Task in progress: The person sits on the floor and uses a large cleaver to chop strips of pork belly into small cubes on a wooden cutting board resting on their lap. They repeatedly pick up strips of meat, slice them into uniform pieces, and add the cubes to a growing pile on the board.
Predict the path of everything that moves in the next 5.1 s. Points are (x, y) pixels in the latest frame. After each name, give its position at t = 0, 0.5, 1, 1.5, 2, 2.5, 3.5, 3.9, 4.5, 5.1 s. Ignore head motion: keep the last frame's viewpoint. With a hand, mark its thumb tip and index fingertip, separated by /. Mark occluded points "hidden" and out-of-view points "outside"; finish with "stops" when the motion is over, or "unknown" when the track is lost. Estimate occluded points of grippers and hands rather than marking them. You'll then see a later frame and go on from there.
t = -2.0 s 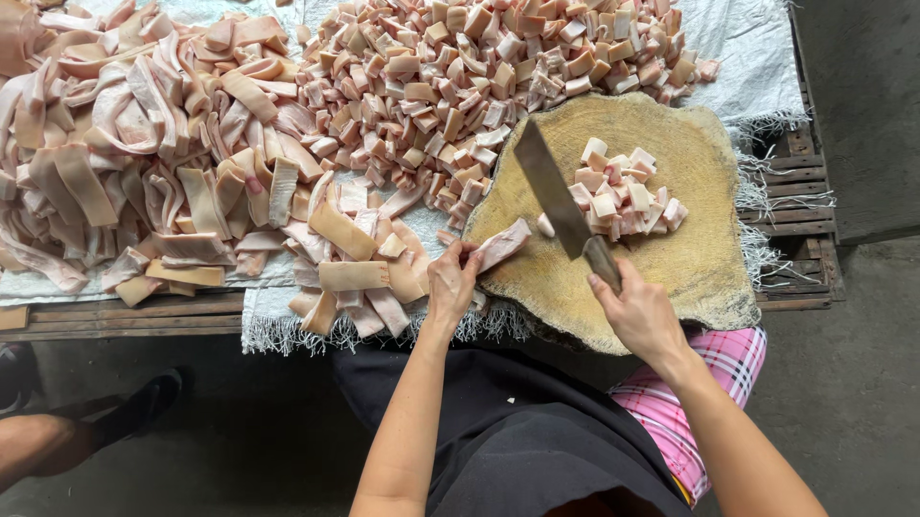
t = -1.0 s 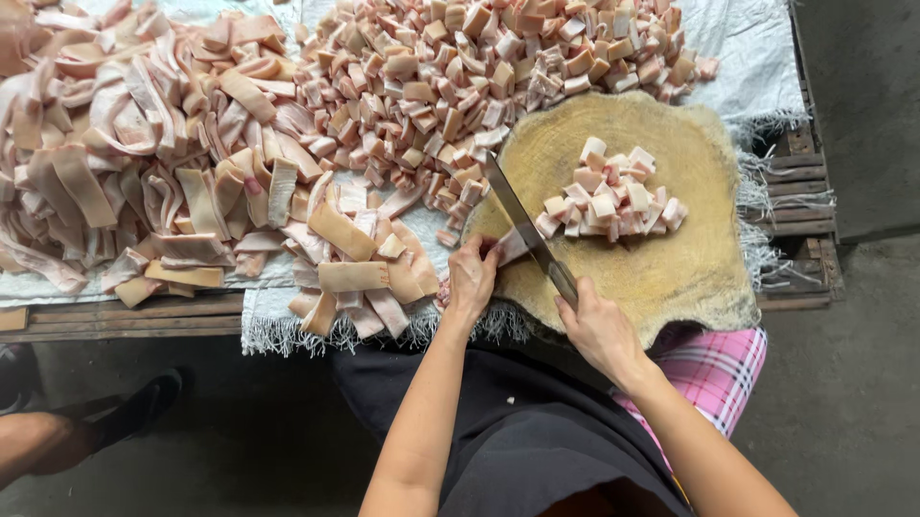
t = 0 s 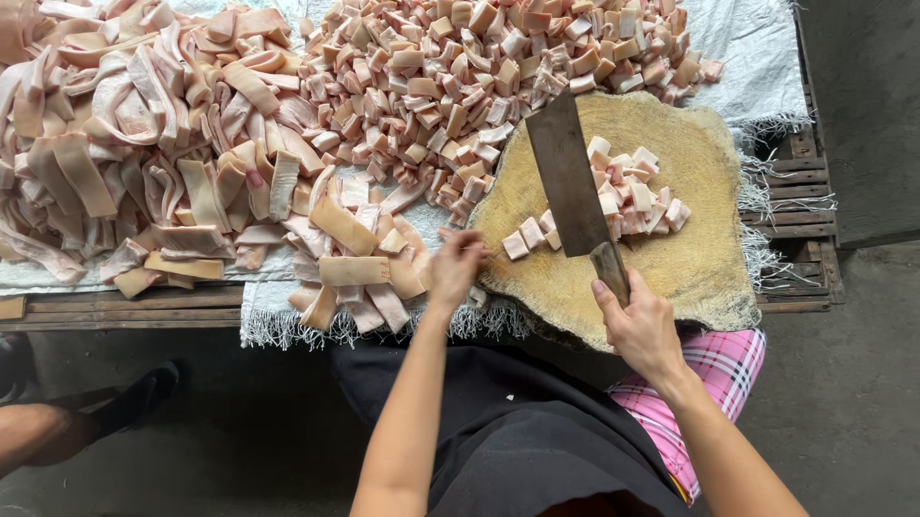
large cleaver with wooden handle: (575, 198) (558, 244) (611, 228) (578, 213) (555, 225) (543, 233) (597, 150) (625, 198) (641, 230) (635, 230)
flat pork strip with tan skin: (355, 270) (359, 267) (480, 246) (522, 250) (515, 253) (515, 255) (542, 245) (551, 256) (564, 231) (558, 232)
small heap of pork cubes: (630, 191) (630, 191) (650, 195) stops
left hand: (476, 245)/(477, 234) (353, 281)/(348, 244) (467, 261)/(474, 244) (500, 250)/(491, 246) (496, 250)/(488, 245) (505, 245)/(492, 243) (514, 240)/(514, 234) (543, 273)/(539, 237) (550, 239)/(553, 242) (554, 256)/(544, 223)
right hand: (594, 284)/(605, 282) (594, 307)/(608, 301) (630, 295)/(652, 299) (609, 299)/(625, 293) (587, 297)/(605, 294) (573, 300)/(594, 294) (621, 288)/(636, 282) (641, 304)/(651, 295) (641, 307)/(659, 305) (640, 312)/(657, 304)

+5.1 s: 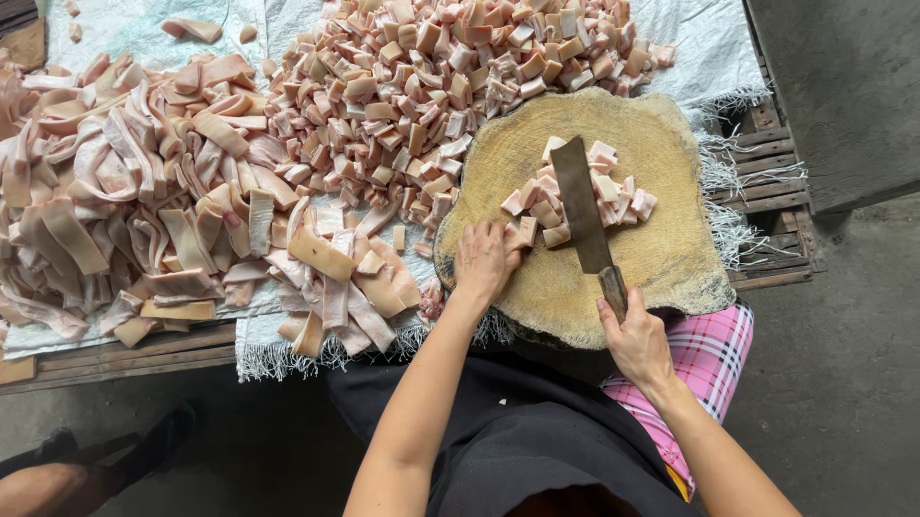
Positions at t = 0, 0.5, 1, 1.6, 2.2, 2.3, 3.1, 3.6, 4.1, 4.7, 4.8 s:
large cleaver with wooden handle: (586, 223) (504, 152) (496, 235) (504, 173) (526, 187) (523, 188) (564, 214) (546, 216) (546, 130) (548, 133) (513, 175)
flat pork strip with tan skin: (517, 234) (486, 252) (482, 257) (490, 252) (483, 255) (482, 254) hidden hidden hidden hidden hidden
thick pork strip with tan skin: (321, 254) (321, 254) (321, 254) (321, 254) (321, 254) (321, 254) (306, 248) (482, 247) (478, 256) stops
small heap of pork cubes: (594, 187) (594, 187) (594, 187) (594, 187) (594, 187) (594, 187) (571, 190) (508, 199) stops
left hand: (518, 257)/(504, 227) (456, 256)/(434, 231) (474, 255)/(478, 238) (486, 265)/(473, 245) (473, 260)/(470, 245) (430, 265)/(426, 248) (316, 264)/(321, 263) (464, 259)/(460, 248) (446, 265)/(441, 256) (453, 262)/(449, 256) (454, 264)/(450, 258)
right hand: (602, 302)/(620, 291) (554, 296)/(572, 274) (539, 298)/(558, 294) (536, 291)/(553, 284) (550, 269)/(558, 269) (552, 277)/(566, 273) (593, 279)/(618, 272) (576, 282)/(596, 279) (559, 274)/(578, 267) (566, 273)/(584, 267) (541, 283)/(561, 276)

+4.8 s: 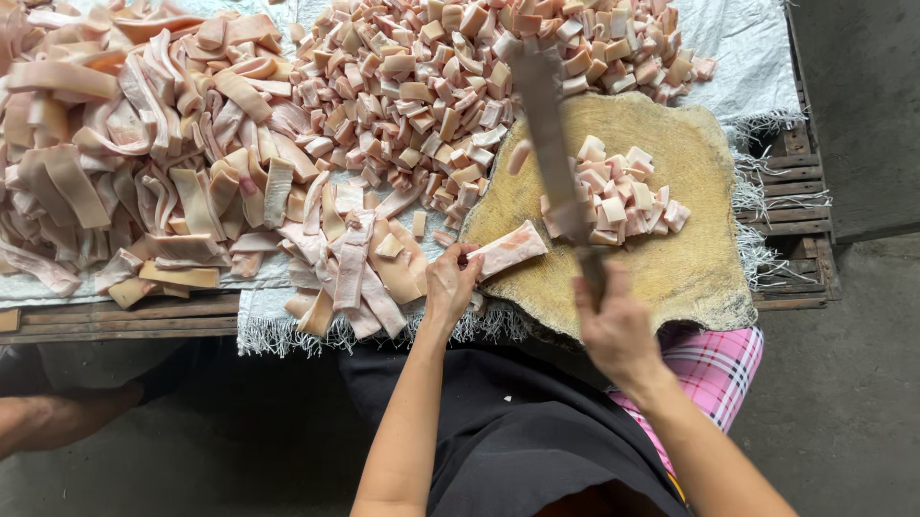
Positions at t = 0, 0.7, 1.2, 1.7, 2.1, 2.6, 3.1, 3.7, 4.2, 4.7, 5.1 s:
large cleaver with wooden handle: (556, 169) (633, 126) (538, 197) (527, 218) (571, 154) (566, 145) (548, 224) (544, 165) (553, 194) (512, 244) (585, 214)
thick pork strip with tan skin: (506, 251) (495, 253) (486, 252) (494, 244) (510, 247) (507, 247) (499, 246) (513, 243) (506, 246) hidden hidden
left hand: (478, 255)/(473, 249) (473, 255)/(469, 249) (467, 251)/(463, 245) (475, 248)/(471, 243) (493, 248)/(488, 245) (494, 245)/(489, 241) (485, 244)/(488, 231) (503, 258)/(484, 225) (506, 249)/(496, 232) (352, 281)/(320, 268) (369, 272)/(335, 260)
right hand: (575, 283)/(594, 277) (624, 285)/(648, 268) (575, 281)/(591, 270) (562, 289)/(578, 279) (578, 286)/(597, 278) (592, 287)/(609, 275) (579, 294)/(594, 297) (567, 293)/(585, 291) (580, 274)/(585, 278) (556, 307)/(571, 293) (612, 281)/(634, 281)

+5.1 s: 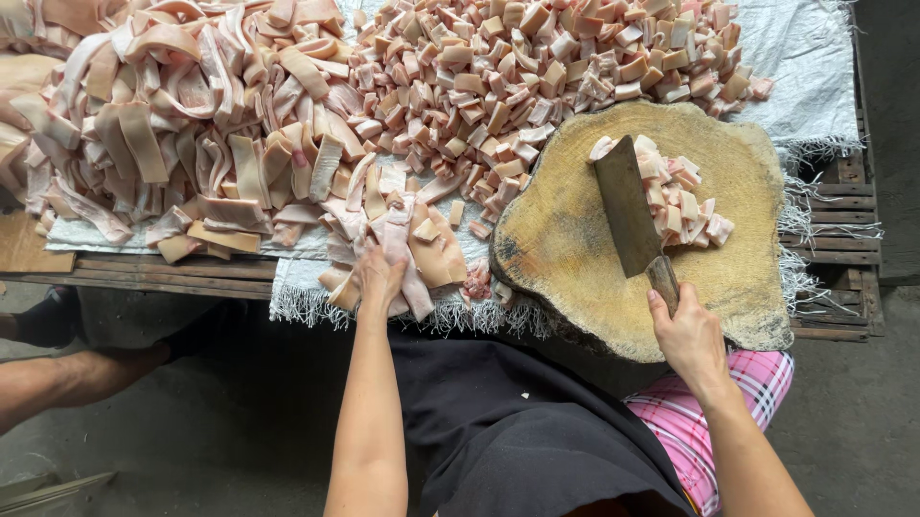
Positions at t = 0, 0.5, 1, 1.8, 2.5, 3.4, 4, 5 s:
large cleaver with wooden handle: (632, 223) (634, 221) (629, 219) (626, 221) (648, 142) (576, 224) (572, 228) (563, 204)
long pale pink pork strip: (392, 234) (506, 200) (535, 249) (535, 249) (538, 249) (530, 252) (523, 251) (544, 246)
wide tan pork skin strip: (438, 248) (440, 248) (442, 247) (441, 230) stops
small heap of pork cubes: (671, 197) (684, 180) stops
left hand: (408, 257)/(377, 241) (481, 215)/(492, 214) (442, 238)/(436, 214) (406, 176)/(409, 165) (497, 259)/(492, 259) (496, 252)/(493, 251) (502, 248)/(499, 248) (524, 245)/(521, 240)
right hand: (653, 291)/(674, 295) (652, 293)/(676, 292) (647, 293)/(671, 291) (644, 295)/(669, 293) (653, 267)/(669, 265) (600, 291)/(615, 290) (599, 293)/(613, 293) (591, 293)/(608, 286)

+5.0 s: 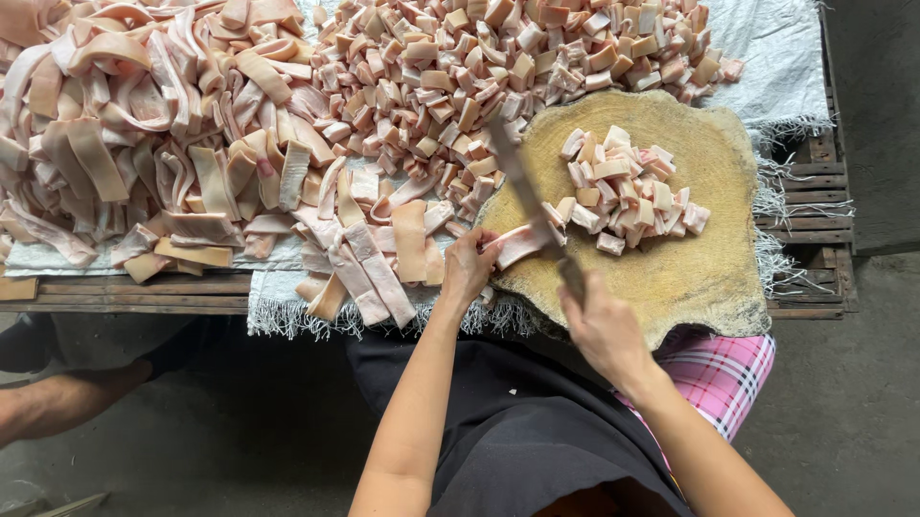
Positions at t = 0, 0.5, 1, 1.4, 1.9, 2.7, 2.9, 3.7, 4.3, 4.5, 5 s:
large cleaver with wooden handle: (532, 201) (581, 142) (555, 234) (567, 183) (542, 220) (592, 216) (596, 212) (594, 211) (579, 169) (606, 121) (560, 189)
long narrow pale pork strip: (424, 223) (424, 223) (424, 223) (424, 223) (424, 223) (413, 222) (402, 215) (499, 191) (499, 239) stops
left hand: (497, 243)/(494, 238) (503, 241)/(495, 236) (497, 243)/(491, 223) (522, 258)/(503, 228) (511, 251)/(507, 239) (429, 222)/(425, 208) (405, 215)/(408, 217) (487, 243)/(503, 223) (458, 258)/(460, 255) (453, 255)/(450, 250) (458, 253)/(455, 248)
right hand: (566, 292)/(583, 282) (603, 278)/(619, 268) (588, 302)/(605, 302) (592, 286)/(607, 276) (575, 286)/(582, 287) (617, 286)/(635, 284) (617, 277)/(641, 276) (614, 281)/(638, 279) (604, 263)/(622, 257) (613, 255)/(636, 247) (589, 265)/(602, 265)

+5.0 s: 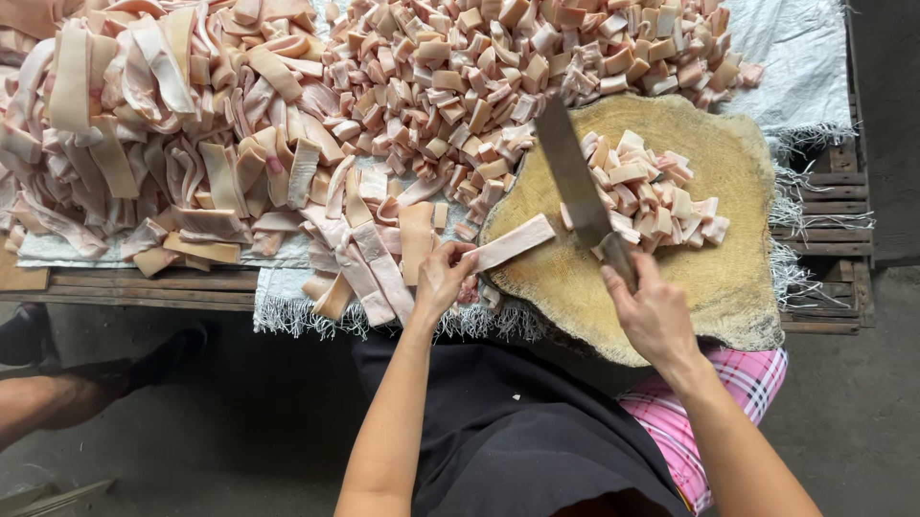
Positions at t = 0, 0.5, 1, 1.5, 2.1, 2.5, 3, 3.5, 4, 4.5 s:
large cleaver with wooden handle: (581, 194) (563, 211) (555, 219) (542, 229) (539, 212) (552, 187) (548, 230) (569, 242) (571, 271) (529, 185)
long narrow pale pork strip: (512, 244) (506, 249) (524, 249) (521, 255) (530, 253) (529, 249) (520, 260) (538, 246) stops
left hand: (473, 255)/(470, 249) (479, 256)/(478, 253) (496, 257)/(490, 254) (503, 253)/(496, 252) (510, 255)/(505, 255) (509, 255)/(508, 255) (516, 256)/(510, 250) (524, 247)/(523, 242) (514, 242)/(509, 235) (521, 251)/(518, 247)
right hand: (607, 273)/(621, 273) (594, 278)/(606, 282) (583, 288)/(600, 286) (569, 298)/(591, 290) (569, 298)/(589, 290) (584, 293)/(599, 285) (580, 297)/(587, 294) (607, 320)/(621, 312) (614, 343)/(633, 338) (558, 252)/(579, 236)

